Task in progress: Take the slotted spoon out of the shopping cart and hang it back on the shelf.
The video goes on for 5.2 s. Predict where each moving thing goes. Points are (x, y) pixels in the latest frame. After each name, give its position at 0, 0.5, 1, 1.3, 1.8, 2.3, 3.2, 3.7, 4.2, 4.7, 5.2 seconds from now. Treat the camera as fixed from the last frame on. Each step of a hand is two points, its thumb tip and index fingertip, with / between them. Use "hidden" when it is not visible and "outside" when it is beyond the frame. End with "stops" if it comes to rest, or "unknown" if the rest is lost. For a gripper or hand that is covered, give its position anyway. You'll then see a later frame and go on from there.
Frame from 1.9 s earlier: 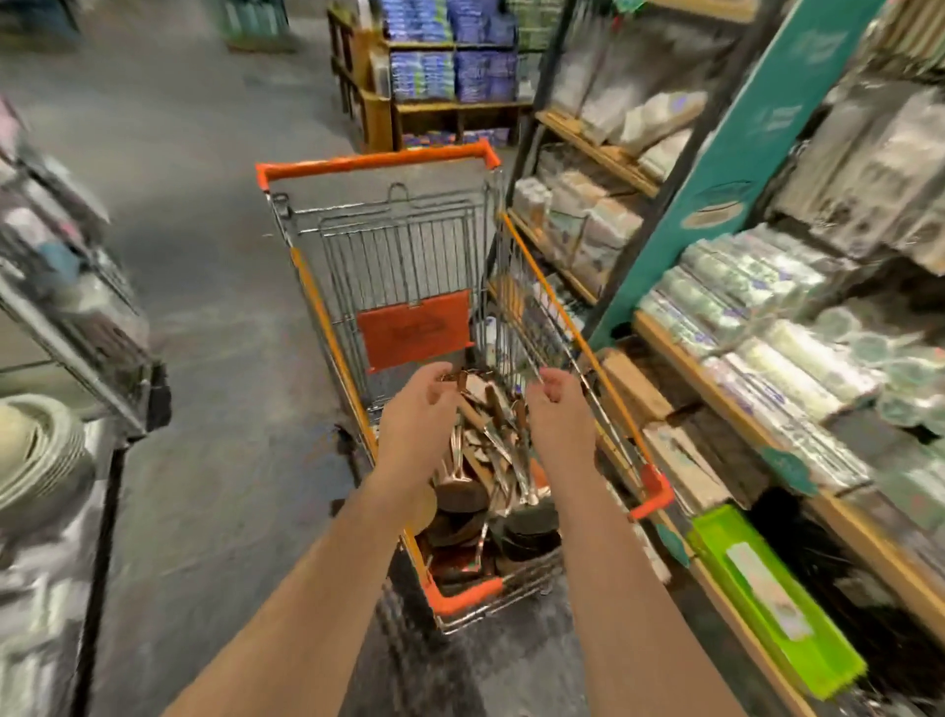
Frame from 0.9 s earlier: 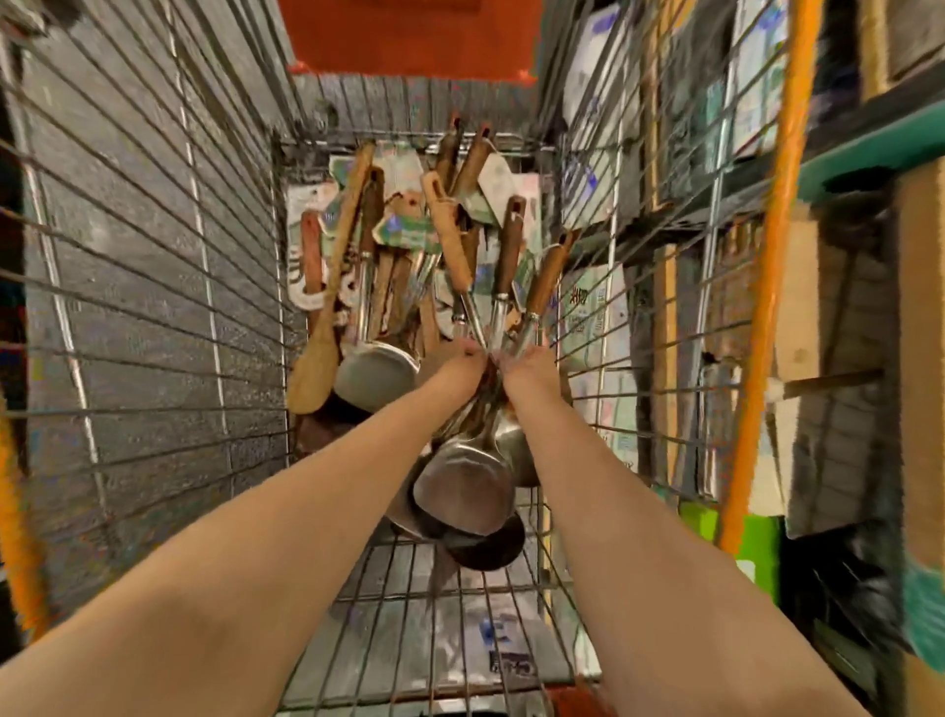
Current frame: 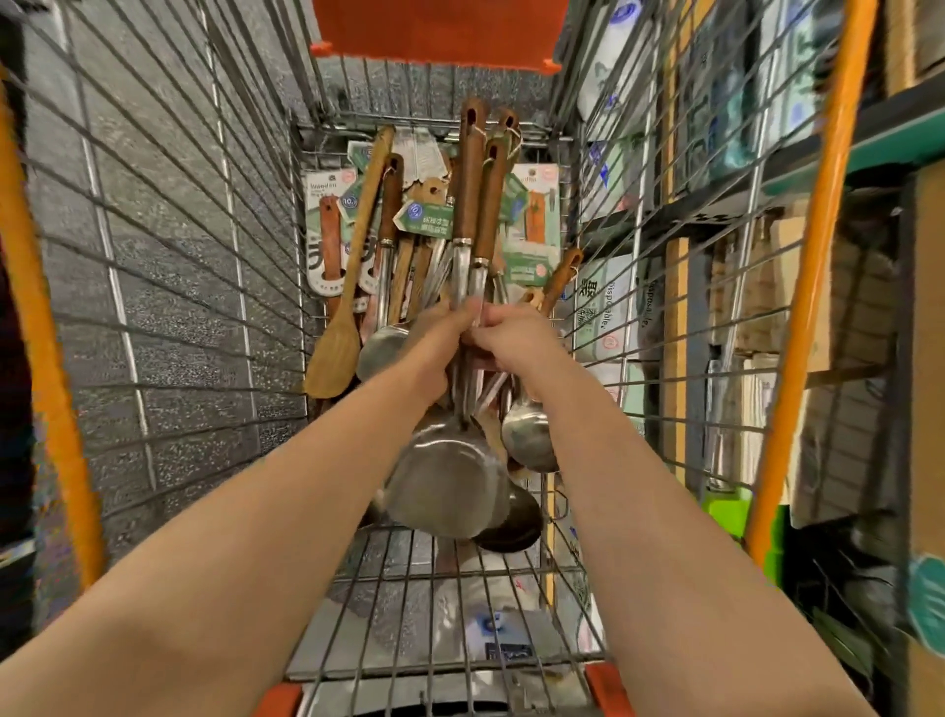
steel spatula with light wooden handle: (520, 355) (520, 355) (520, 355) (520, 355) (520, 355) (488, 361) (490, 374) (405, 311) (383, 282) (386, 279) (371, 273)
steel spatula with brown wooden handle: (472, 325) (379, 279) (408, 317) (403, 306) (396, 306) (397, 304) (416, 317) (403, 313) (415, 308) (399, 304) (373, 286)
steel spatula with wooden handle and white tag: (459, 310) (370, 255) (395, 302) (395, 291) (388, 288) (391, 289) (411, 301) (394, 301) (402, 292) (393, 296) (367, 274)
steel ladle with light wooden handle: (503, 315) (503, 315) (503, 315) (507, 316) (559, 314) (549, 306) stops
left hand: (478, 301)/(488, 312) (396, 243)/(407, 262) (420, 289)/(426, 308) (418, 285)/(425, 302) (411, 282)/(419, 299) (415, 281)/(424, 295) (431, 294)/(437, 311) (421, 294)/(427, 311) (420, 273)/(434, 293) (433, 305)/(437, 299) (398, 284)/(398, 283)
right hand: (462, 337)/(464, 346) (511, 369)/(512, 371) (490, 381)/(487, 395) (529, 345)/(532, 350) (567, 359)/(575, 348) (521, 339)/(519, 366) (500, 362)/(501, 363) (448, 289)/(451, 289) (445, 259)/(436, 260) (430, 267)/(437, 282) (453, 341)/(486, 331)

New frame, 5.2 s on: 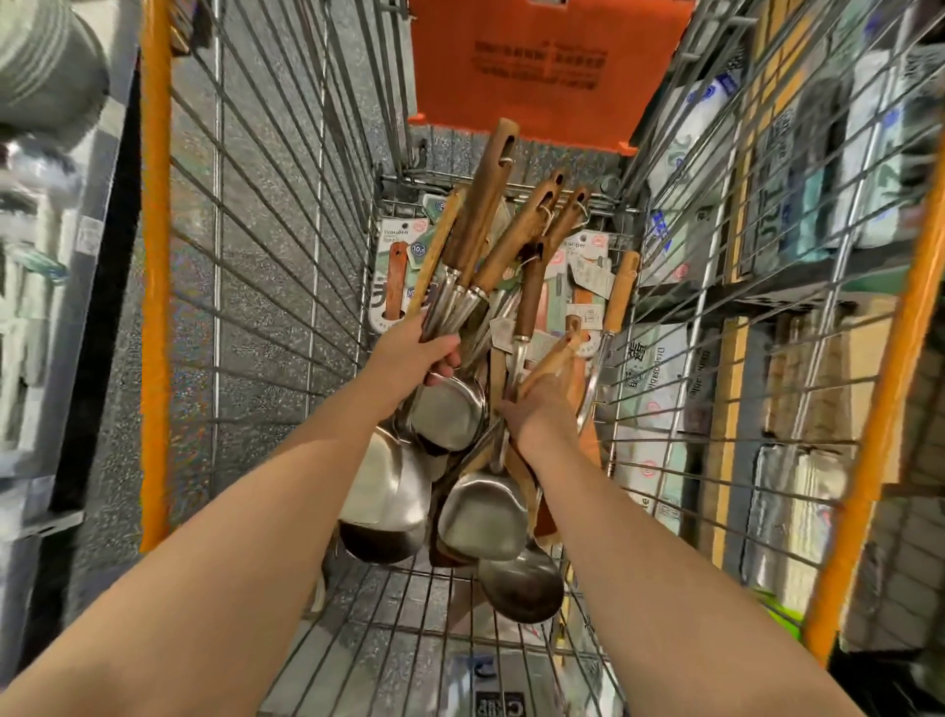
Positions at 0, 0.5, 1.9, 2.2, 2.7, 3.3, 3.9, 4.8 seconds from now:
steel spatula with dark wooden handle: (512, 392) (543, 393) hidden hidden hidden hidden hidden hidden
right hand: (497, 396)/(530, 389) (530, 389)/(532, 398) unknown

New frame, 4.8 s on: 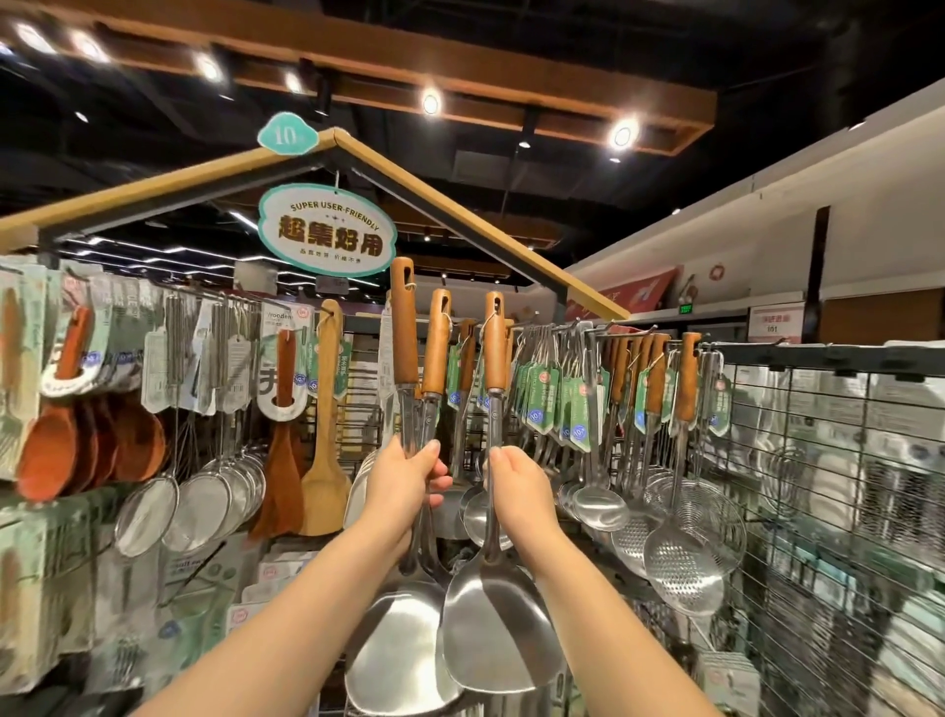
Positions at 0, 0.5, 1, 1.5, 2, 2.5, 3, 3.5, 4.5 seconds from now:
steel spatula with dark wooden handle: (493, 480) (481, 461) (469, 441) (464, 433) stops
steel spatula with light wooden handle: (424, 480) (376, 493) (351, 507) (373, 518) (431, 496) (504, 475) (498, 478) (475, 443) (464, 429)
steel spatula with brown wooden handle: (413, 476) (370, 493) (342, 502) (365, 511) (425, 501) (402, 470) (406, 454) (390, 440) (436, 447)
steel spatula with wooden handle and white tag: (408, 466) (366, 479) (335, 497) (359, 505) (414, 489) (386, 457) (393, 442) (382, 428) (426, 438)
left hand: (434, 441)/(432, 447) (389, 460)/(394, 459) (360, 501)/(364, 495) (384, 503)/(389, 496) (434, 464)/(449, 478) (402, 425)/(416, 436) (410, 412)/(424, 425) (399, 407)/(411, 420) (445, 410)/(458, 420)
right hand: (498, 445)/(491, 475) (484, 447)/(479, 471) (471, 437)/(468, 455) (433, 425)/(424, 437) (437, 448)/(452, 469) (505, 408)/(510, 426) (494, 416)/(492, 430) (476, 411)/(472, 416) (449, 394)/(440, 412)

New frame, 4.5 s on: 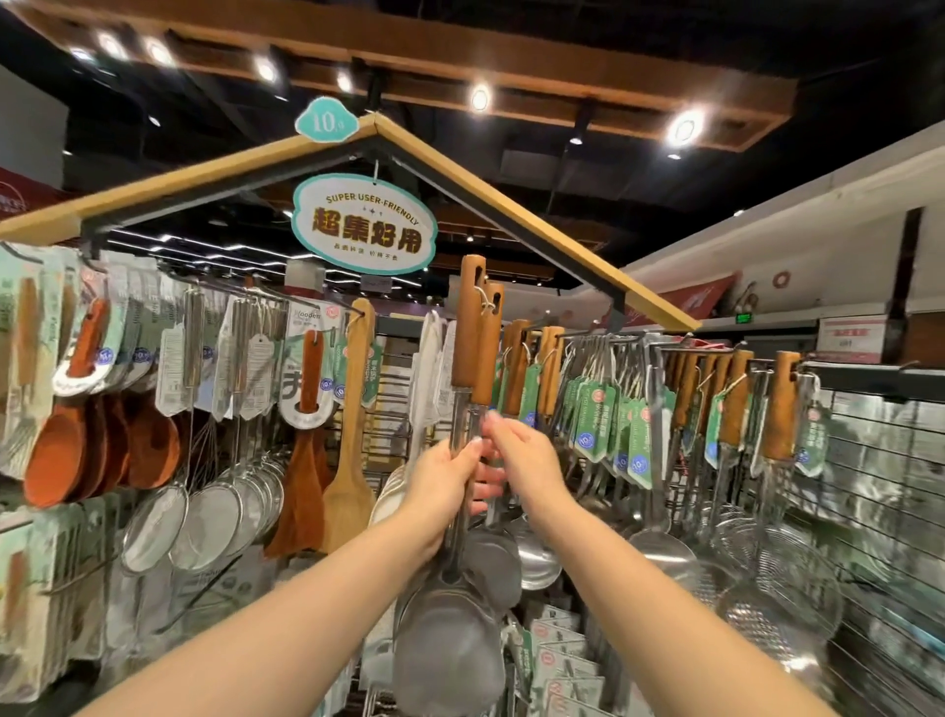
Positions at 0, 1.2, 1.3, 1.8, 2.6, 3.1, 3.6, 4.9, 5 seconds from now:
steel spatula with brown wooden handle: (468, 480) (539, 506) (539, 508) (537, 500) (513, 466) stops
steel spatula with wooden handle and white tag: (456, 466) (467, 472) (464, 474) (459, 466) (426, 471) (462, 464) (534, 449) (533, 505) (532, 508)
left hand: (480, 434)/(495, 447) (486, 437)/(514, 465) (484, 438)/(510, 463) (479, 434)/(505, 457) (448, 438)/(471, 460) (483, 435)/(507, 459) (552, 423)/(571, 433) (545, 493)/(566, 514) (548, 491)/(571, 515)
right hand: (486, 415)/(475, 435) (532, 434)/(522, 457) (530, 438)/(521, 464) (537, 434)/(521, 449) (521, 426)/(510, 440) (575, 395)/(573, 400) (520, 390)/(543, 349) (531, 427)/(553, 394) (526, 427)/(545, 398)

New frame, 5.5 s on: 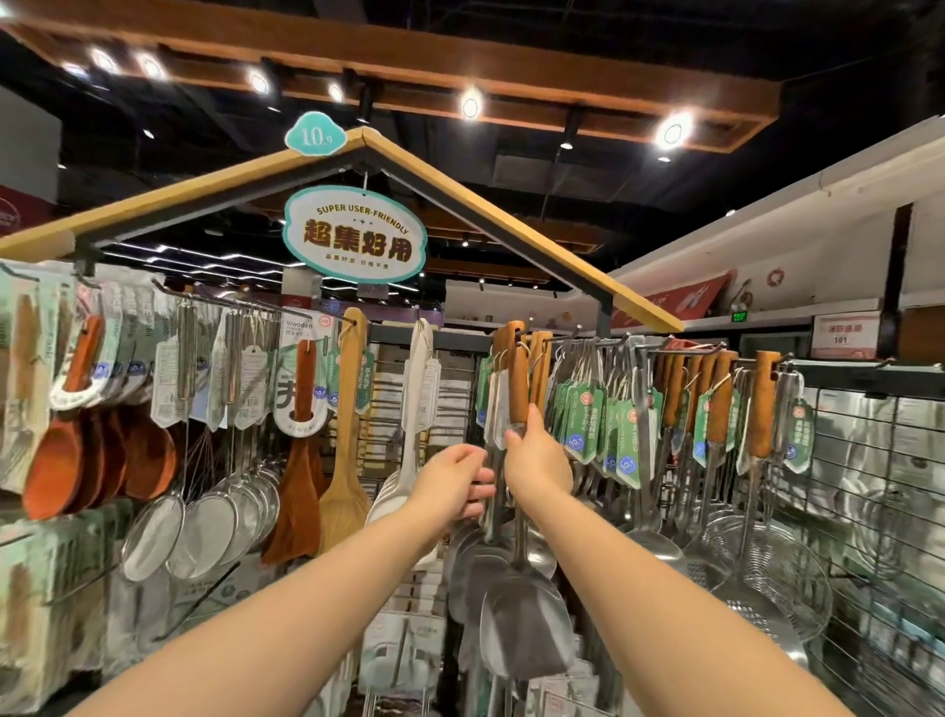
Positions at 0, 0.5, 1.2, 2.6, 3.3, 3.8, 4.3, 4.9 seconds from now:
steel spatula with wooden handle and white tag: (520, 495) (496, 479) (471, 576) hidden hidden hidden hidden hidden
left hand: (482, 450)/(494, 458) (427, 470)/(441, 473) outside unknown
right hand: (518, 426)/(537, 400) (500, 467)/(532, 440) outside/(400, 709) unknown

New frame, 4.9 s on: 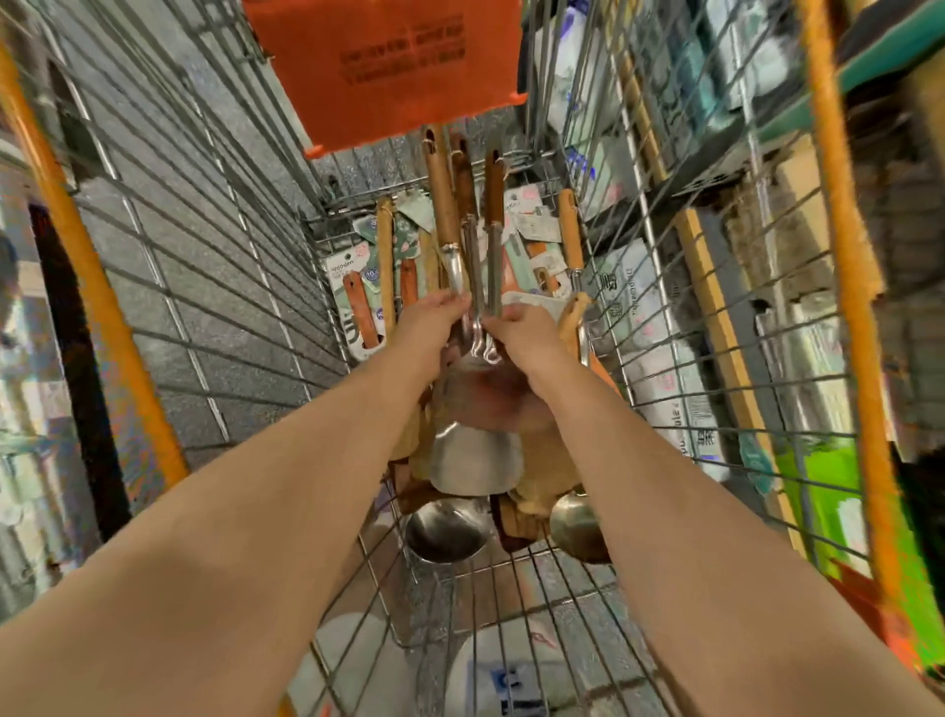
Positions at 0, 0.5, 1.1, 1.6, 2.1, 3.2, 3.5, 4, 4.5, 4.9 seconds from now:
pair of green-tagged steel spatulas: (465, 303) (472, 274) (473, 282) (487, 209) hidden hidden hidden hidden hidden hidden
green-tagged steel spatula with wooden handle: (495, 288) (508, 283) (505, 285) (546, 222) hidden hidden hidden hidden hidden hidden
left hand: (472, 294)/(464, 295) (475, 277)/(489, 275) (494, 277)/(493, 278) (523, 220)/(536, 245) unknown
right hand: (479, 316)/(486, 328) (489, 335)/(506, 346) (476, 358)/(498, 361) (514, 283)/(529, 307) unknown

